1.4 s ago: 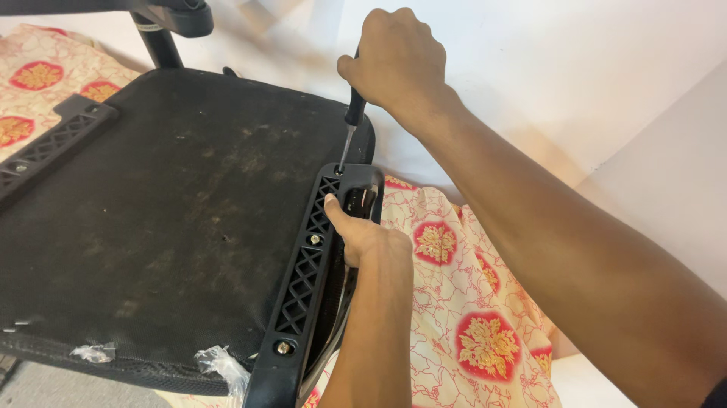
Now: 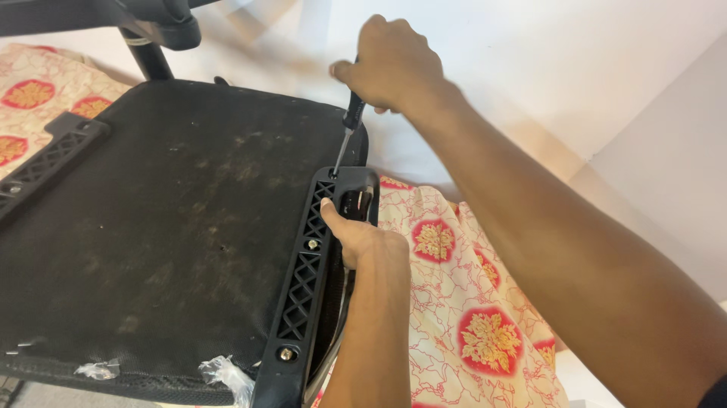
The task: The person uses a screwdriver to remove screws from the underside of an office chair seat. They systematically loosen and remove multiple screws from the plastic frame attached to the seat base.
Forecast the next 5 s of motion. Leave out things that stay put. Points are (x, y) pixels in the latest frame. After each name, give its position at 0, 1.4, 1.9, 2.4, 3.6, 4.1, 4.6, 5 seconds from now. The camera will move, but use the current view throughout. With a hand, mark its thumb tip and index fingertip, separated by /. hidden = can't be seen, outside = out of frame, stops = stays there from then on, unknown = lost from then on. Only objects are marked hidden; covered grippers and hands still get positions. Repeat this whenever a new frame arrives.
black-handled screwdriver: (352, 116) (347, 112) (341, 103) (337, 104) (342, 109) (344, 106) (362, 114) (353, 114)
right hand: (352, 77)/(379, 79) (343, 65)/(364, 76) (351, 79)/(331, 65) (328, 81)/(332, 61) (354, 78)/(313, 50) (333, 81)/(350, 70) (363, 85)/(367, 64) (363, 101)/(359, 81)

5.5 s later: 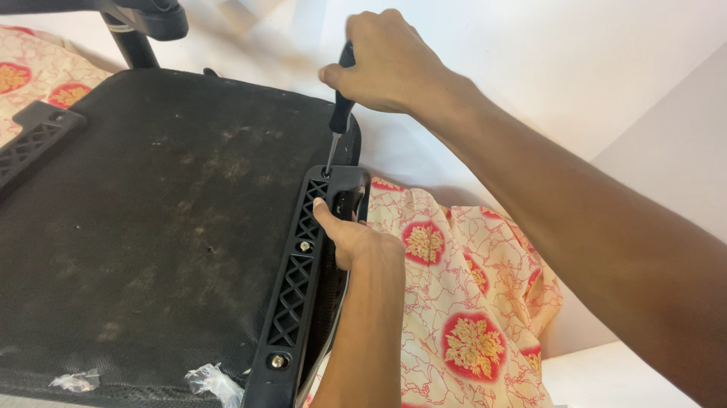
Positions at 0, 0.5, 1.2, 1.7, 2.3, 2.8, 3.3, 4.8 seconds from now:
black-handled screwdriver: (342, 109) (351, 111) (328, 105) (334, 105) (386, 79) (432, 188) (385, 249) (355, 312)
black office chair: (159, 229) (159, 229) (159, 229) (159, 229) (159, 229) (159, 229) (157, 210) (163, 222)
left hand: (315, 199)/(353, 217) (313, 200)/(349, 212) (311, 198)/(348, 208) (313, 198)/(351, 206) (310, 199)/(353, 211) (314, 196)/(362, 227) (316, 202)/(358, 222) (149, 346)/(41, 399)
right hand: (329, 76)/(363, 63) (355, 92)/(345, 59) (328, 89)/(326, 64) (351, 69)/(356, 77) (392, 38)/(414, 54) (435, 126)/(442, 135) (348, 164)/(354, 204) (316, 217)/(329, 246)

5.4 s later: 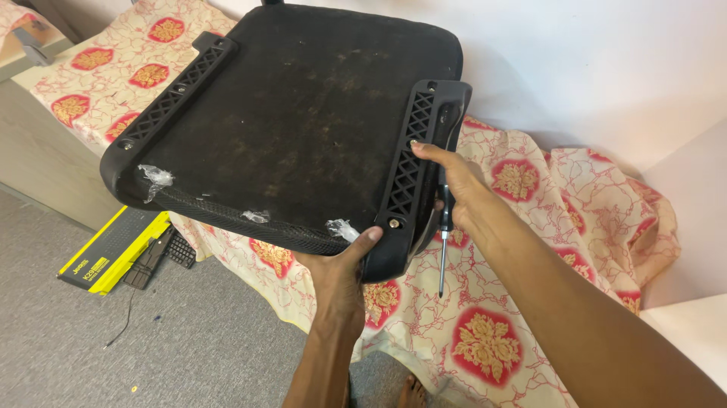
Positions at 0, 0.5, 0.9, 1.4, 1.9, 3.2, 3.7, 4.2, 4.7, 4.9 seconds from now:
black-handled screwdriver: (445, 227) (452, 235) (486, 143) (460, 140) (446, 150) (437, 116) (445, 141) (436, 147) (432, 143) (431, 143)
black office chair: (293, 122) (281, 133) (280, 127) (278, 128) (278, 134) stops
left hand: (378, 239)/(293, 227) (385, 244)/(292, 226) (381, 244)/(291, 230) (380, 238)/(294, 220) (382, 242)/(297, 226) (381, 237)/(291, 233) (384, 235)/(293, 234) (385, 239)/(289, 244) (384, 235)/(295, 258) (383, 237)/(292, 252)
right hand: (414, 146)/(417, 162) (429, 145)/(426, 159) (511, 87)/(524, 51) (472, 84)/(512, 17) (450, 97)/(497, 25) (452, 52)/outside (456, 85)/(457, 11) (431, 101)/(436, 23) (428, 90)/(436, 12) (423, 95)/(435, 19)

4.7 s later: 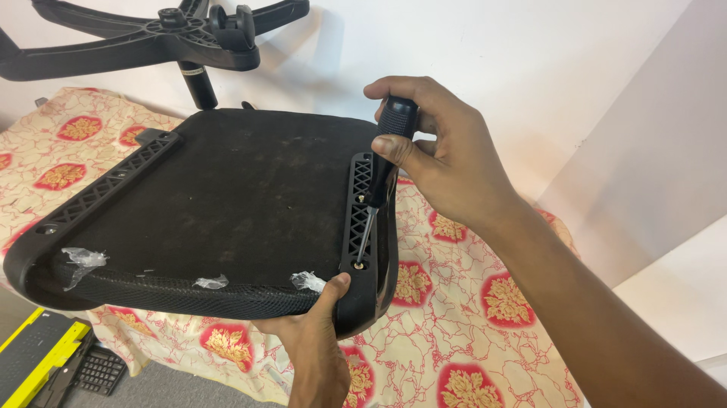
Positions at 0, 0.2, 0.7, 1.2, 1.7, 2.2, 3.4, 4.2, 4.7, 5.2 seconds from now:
black-handled screwdriver: (378, 185) (377, 185) (380, 185) (376, 183) (377, 185) (386, 175) (386, 181) (373, 183) (374, 187) (364, 188)
left hand: (345, 284)/(255, 330) (345, 286)/(252, 323) (344, 284)/(250, 314) (344, 285)/(251, 310) (346, 284)/(252, 309) (343, 283)/(251, 302) (343, 284)/(249, 314) (343, 284)/(253, 307) (347, 281)/(255, 299) (346, 283)/(248, 304)
right hand: (370, 147)/(367, 97) (367, 151)/(367, 101) (370, 149)/(371, 99) (387, 147)/(365, 96) (346, 129)/(363, 102) (388, 128)/(384, 91) (385, 139)/(380, 103) (379, 150)/(354, 73) (347, 135)/(351, 94) (352, 169)/(367, 126)

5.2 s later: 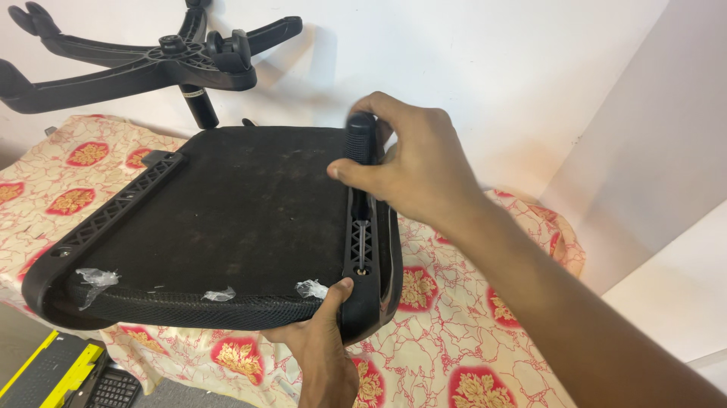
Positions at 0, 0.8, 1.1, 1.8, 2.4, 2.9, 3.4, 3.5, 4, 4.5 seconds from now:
black-handled screwdriver: (361, 195) (357, 196) (353, 190) (363, 191) (359, 195) (374, 189) (374, 193) (376, 196) (364, 194) (364, 194)
left hand: (350, 288)/(256, 313) (348, 286)/(263, 313) (352, 284)/(264, 303) (352, 286)/(261, 312) (349, 287)/(261, 316) (350, 286)/(260, 315) (349, 284)/(259, 322) (347, 285)/(262, 320) (346, 285)/(264, 313) (348, 285)/(273, 306)
right hand: (349, 177)/(361, 136) (353, 189)/(342, 122) (329, 176)/(334, 88) (346, 167)/(358, 97) (357, 174)/(339, 113) (348, 141)/(359, 94) (370, 163)/(350, 115) (363, 166)/(364, 124) (374, 160)/(337, 112) (324, 145)/(331, 121)

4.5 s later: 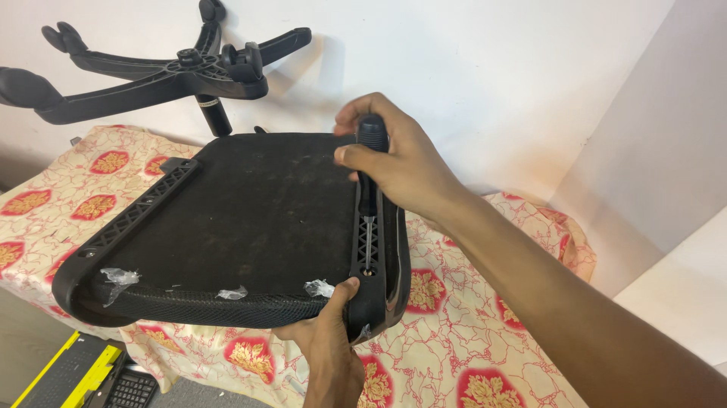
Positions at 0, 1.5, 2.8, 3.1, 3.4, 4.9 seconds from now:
left hand: (355, 284)/(283, 305) (355, 285)/(281, 313) (352, 283)/(280, 312) (352, 284)/(280, 325) (354, 283)/(278, 320) (354, 280)/(281, 318)
right hand: (330, 149)/(336, 127) (359, 161)/(386, 142) (378, 183)/(361, 158) (357, 191)/(360, 156) (358, 171)/(387, 145) (356, 186)/(353, 157)

